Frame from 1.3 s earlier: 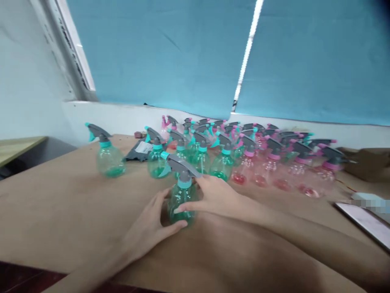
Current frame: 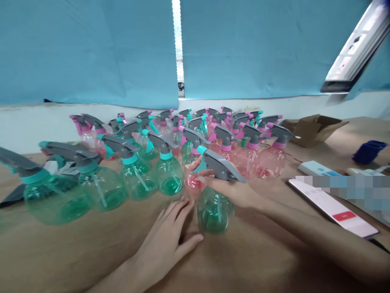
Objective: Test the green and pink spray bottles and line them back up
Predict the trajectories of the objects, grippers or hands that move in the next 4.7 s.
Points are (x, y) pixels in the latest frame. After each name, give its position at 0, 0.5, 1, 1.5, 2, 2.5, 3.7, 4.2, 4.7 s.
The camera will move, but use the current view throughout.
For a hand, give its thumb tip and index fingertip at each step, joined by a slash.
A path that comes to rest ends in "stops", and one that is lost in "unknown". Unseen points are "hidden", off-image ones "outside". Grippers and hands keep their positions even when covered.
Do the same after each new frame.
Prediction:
right hand: (201, 182)/(193, 177) (200, 181)/(198, 184) (201, 179)/(201, 183) (199, 184)/(193, 177) (198, 184)/(195, 181) (198, 182)/(195, 181) (201, 188)/(198, 182) (203, 189)/(196, 184) (207, 188)/(196, 178)

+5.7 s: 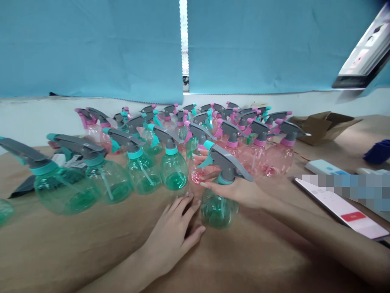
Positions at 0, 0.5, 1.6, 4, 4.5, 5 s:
right hand: (203, 184)/(200, 178) (208, 181)/(200, 174) (212, 183)/(205, 177) unknown

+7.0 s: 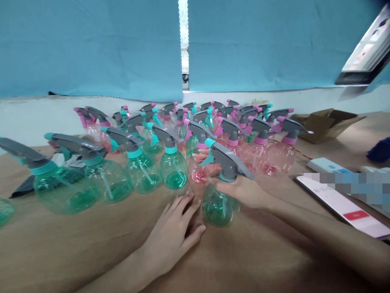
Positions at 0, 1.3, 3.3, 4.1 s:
green spray bottle with gray head: (222, 195) (222, 195) outside outside
green spray bottle with gray head: (60, 186) (60, 186) (60, 186) (60, 195)
left hand: (202, 226)/(202, 204) (203, 227)/(202, 205) outside (12, 216)/outside
right hand: (214, 182)/(206, 182) (213, 177)/(203, 171) outside (21, 167)/(37, 152)

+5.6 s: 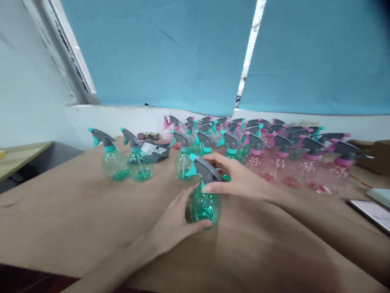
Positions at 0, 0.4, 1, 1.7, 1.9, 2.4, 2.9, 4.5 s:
green spray bottle with gray head: (204, 202) (256, 203) (271, 196) (276, 189) (279, 189) stops
left hand: (209, 221)/(201, 184) (261, 230)/(248, 185) (268, 227)/(257, 183) (245, 209)/(243, 187) (244, 208)/(242, 189) (242, 207)/(241, 191) stops
right hand: (203, 192)/(198, 166) (250, 193)/(247, 166) (268, 181)/(260, 164) (272, 177)/(274, 172) (274, 178)/(276, 172) (270, 176)/(268, 166) (268, 175)/(269, 170) (270, 178)/(263, 169)

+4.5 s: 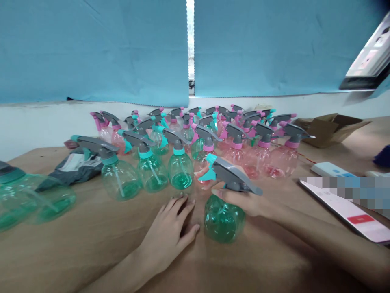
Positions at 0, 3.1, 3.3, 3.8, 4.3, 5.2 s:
right hand: (216, 192)/(206, 182) (212, 194)/(204, 190) (213, 195)/(203, 188) (206, 193)/(203, 195) unknown

